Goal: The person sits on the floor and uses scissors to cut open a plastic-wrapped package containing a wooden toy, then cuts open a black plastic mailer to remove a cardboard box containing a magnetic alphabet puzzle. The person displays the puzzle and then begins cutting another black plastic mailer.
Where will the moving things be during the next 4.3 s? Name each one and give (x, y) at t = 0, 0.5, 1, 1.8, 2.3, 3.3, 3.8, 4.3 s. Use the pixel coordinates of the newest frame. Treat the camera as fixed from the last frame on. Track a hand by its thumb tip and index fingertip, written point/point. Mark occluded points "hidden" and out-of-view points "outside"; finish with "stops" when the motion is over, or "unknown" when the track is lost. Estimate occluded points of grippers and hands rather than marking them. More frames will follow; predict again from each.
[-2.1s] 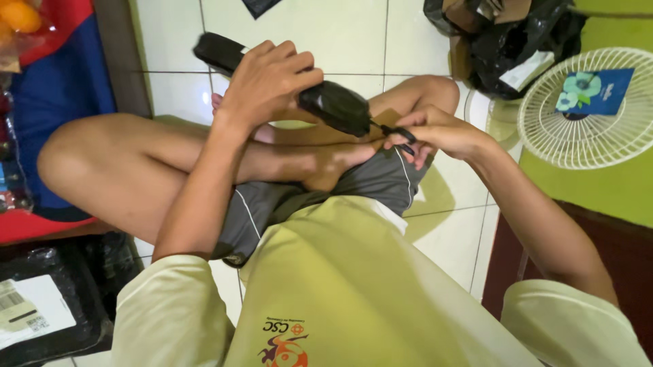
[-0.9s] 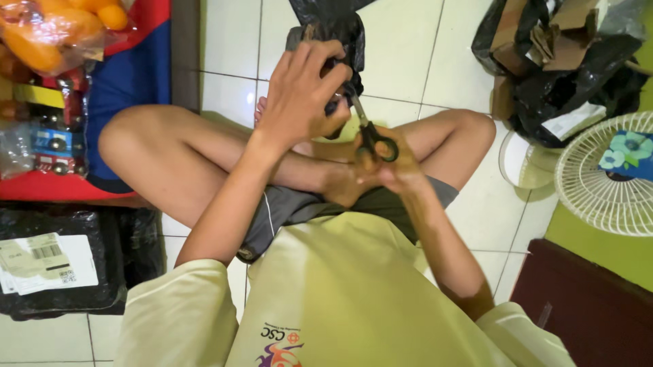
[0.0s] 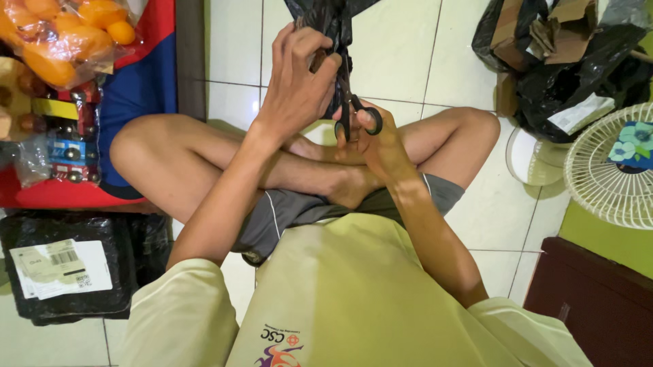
black-handled scissors: (349, 102) (348, 104) (351, 103) (362, 102) (356, 98) (386, 103) (366, 106) hidden
black plastic mailer: (324, 56) (325, 54) (322, 50) (315, 58) (319, 56) (311, 51) (325, 60) (319, 66)
left hand: (329, 73)/(335, 60) (328, 66)/(325, 56) (332, 74)/(319, 54) (352, 94)/(336, 75) (332, 76)/(331, 73) (319, 56)/(292, 38) (309, 75)/(304, 63) (311, 71)/(303, 75)
right hand: (363, 111)/(342, 118) (356, 112)/(339, 120) (365, 118)/(345, 119) (369, 115)/(359, 112) (368, 115)/(349, 112) (404, 122)/(376, 114) (364, 129)/(374, 121) (324, 99)/(322, 68)

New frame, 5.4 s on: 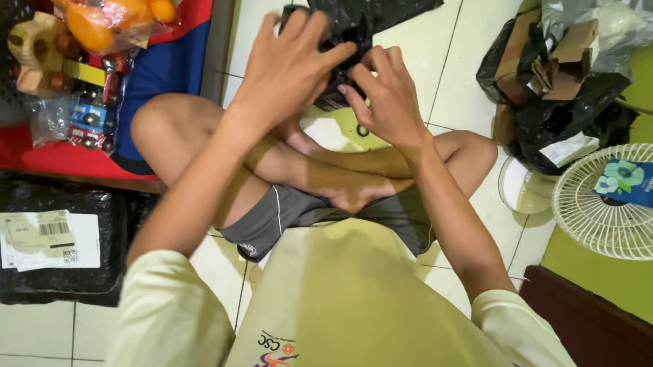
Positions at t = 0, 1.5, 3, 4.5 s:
black-handled scissors: (362, 128) (380, 116) stops
black plastic mailer: (335, 59) (343, 63) (331, 64) (320, 70)
left hand: (320, 67)/(340, 48) (331, 62)/(329, 56) (319, 69)/(313, 63) (305, 76)/(291, 49)
right hand: (341, 89)/(351, 78) (382, 114)/(382, 105) (377, 98)/(378, 77) (338, 91)/(342, 68)

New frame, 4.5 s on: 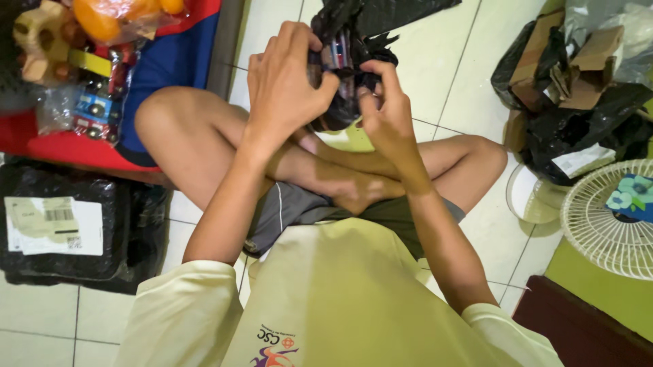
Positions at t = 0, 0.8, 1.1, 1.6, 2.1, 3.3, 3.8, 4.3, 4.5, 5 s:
black plastic mailer: (342, 69) (321, 72) (328, 81) (325, 91) (323, 85) (331, 104) (329, 105) (326, 123) (332, 113) (334, 125)
taped brown cardboard sleeve: (340, 53) (319, 67) (322, 67) (330, 68) (319, 79) (352, 100) (349, 100) (336, 106) (312, 120) (293, 136)
left hand: (327, 75)/(314, 47) (294, 11)/(302, 13) (307, 19)/(317, 38) (315, 43)/(318, 46) (315, 103)/(299, 80) (325, 153)/(325, 140) (326, 70)/(327, 75) (317, 89)/(312, 97) (286, 72)/(283, 69) (321, 101)/(284, 88)
right hand: (359, 91)/(364, 68) (344, 110)/(351, 84) (352, 53)/(356, 52) (350, 66)/(352, 73) (331, 163)/(336, 134) (344, 160)/(345, 148) (359, 77)/(351, 71) (343, 102)/(346, 99) (343, 96)/(341, 109) (326, 106)/(332, 117)

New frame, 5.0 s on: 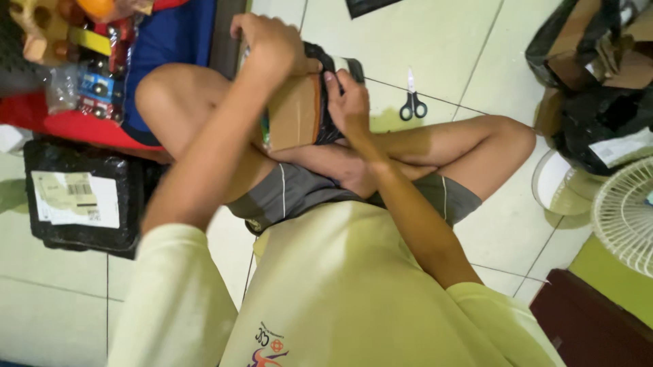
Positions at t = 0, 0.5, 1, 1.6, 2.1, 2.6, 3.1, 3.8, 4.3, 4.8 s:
black plastic mailer: (333, 94) (340, 83) (446, 51) (498, 21) (498, 21) (498, 21) (498, 21) (498, 21) hidden hidden
taped brown cardboard sleeve: (291, 105) (296, 117) (222, 193) (346, 89) (443, 130) (429, 164) (380, 129) (387, 159) (354, 156) (348, 179)
magnetic alphabet pack with red A: hidden hidden hidden hidden hidden (445, 202) hidden hidden (463, 160) (449, 222)
left hand: (320, 67)/(281, 52) (322, 90)/(278, 81) (228, 172)/(200, 146) (286, 89)/(327, 80) (367, 146)/(350, 94) (361, 140)/(359, 97) (345, 114)/(340, 91) (370, 128)/(357, 114) (332, 133)/(318, 114) (388, 177)/(367, 135)
right hand: (327, 73)/(335, 86) (349, 63)/(356, 70) (482, 36)/(473, 46) (470, 98)/(509, 68) (423, 149)/(431, 118) (432, 186)/(442, 125) (483, 131)/(484, 116) (466, 162)/(458, 156) (489, 154)/(477, 141) (441, 211)/(436, 188)

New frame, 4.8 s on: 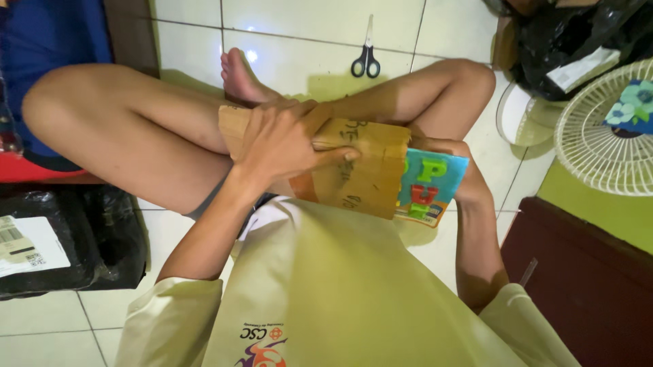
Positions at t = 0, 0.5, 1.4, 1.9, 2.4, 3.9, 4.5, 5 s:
taped brown cardboard sleeve: (318, 161) (316, 164) (316, 173) (322, 170) (243, 182) (227, 190) stops
magnetic alphabet pack with red A: (428, 186) (421, 201) (421, 213) (487, 204) (392, 155) (492, 85) (409, 41) (361, 39)
magnetic alphabet pack with pink A: hidden hidden hidden hidden hidden (411, 130) (441, 167) (441, 167)
left hand: (358, 154)/(327, 111) (345, 169)/(319, 123) (350, 171)/(325, 129) (349, 158)/(332, 110) (294, 140)/(255, 133) (386, 120)/(384, 91) (368, 71)/(371, 44) (342, 105)/(340, 71)
right hand: (419, 177)/(410, 153) (407, 182)/(404, 169) (393, 201)/(393, 158) (449, 161)/(437, 127) (434, 143)/(426, 123) (547, 124)/(535, 112) (407, 132)/(418, 102) (444, 105)/(398, 84)

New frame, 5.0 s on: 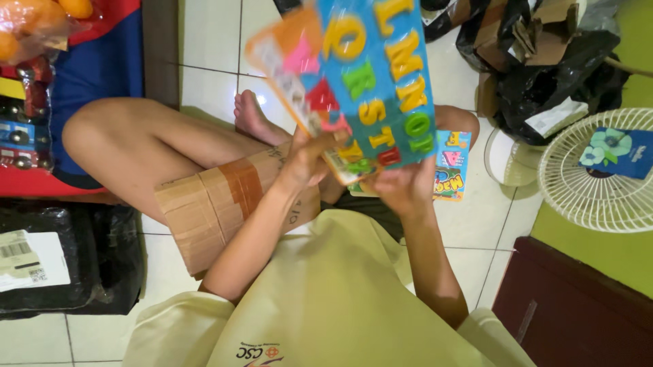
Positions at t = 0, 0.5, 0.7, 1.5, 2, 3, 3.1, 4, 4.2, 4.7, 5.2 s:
magnetic alphabet pack with red A: (357, 82) (404, 69) (403, 72) (316, 22) (276, 25) (165, 4) stops
magnetic alphabet pack with pink A: (439, 168) (439, 168) (439, 168) (413, 161) (409, 158) (355, 47) (361, 50) (244, 186) (255, 150) (299, 9) (281, 15)
left hand: (341, 135)/(339, 107) (334, 191)/(332, 155) (221, 142)/(271, 106) outside (240, 18)/(210, 7) (312, 18)/(304, 17) (307, 4)/(302, 6) (304, 91)/(314, 88) (280, 5)/(308, 28) (284, 2)/outside (265, 1)/outside
right hand: (430, 137)/(389, 120) (455, 111)/(500, 59) (465, 111)/(509, 61) (452, 184)/(466, 181) (468, 178)/(467, 169) (474, 117)/(467, 95) (489, 120)/(466, 86) (356, 105)/(368, 102) (390, 86)/(382, 79) outside outside

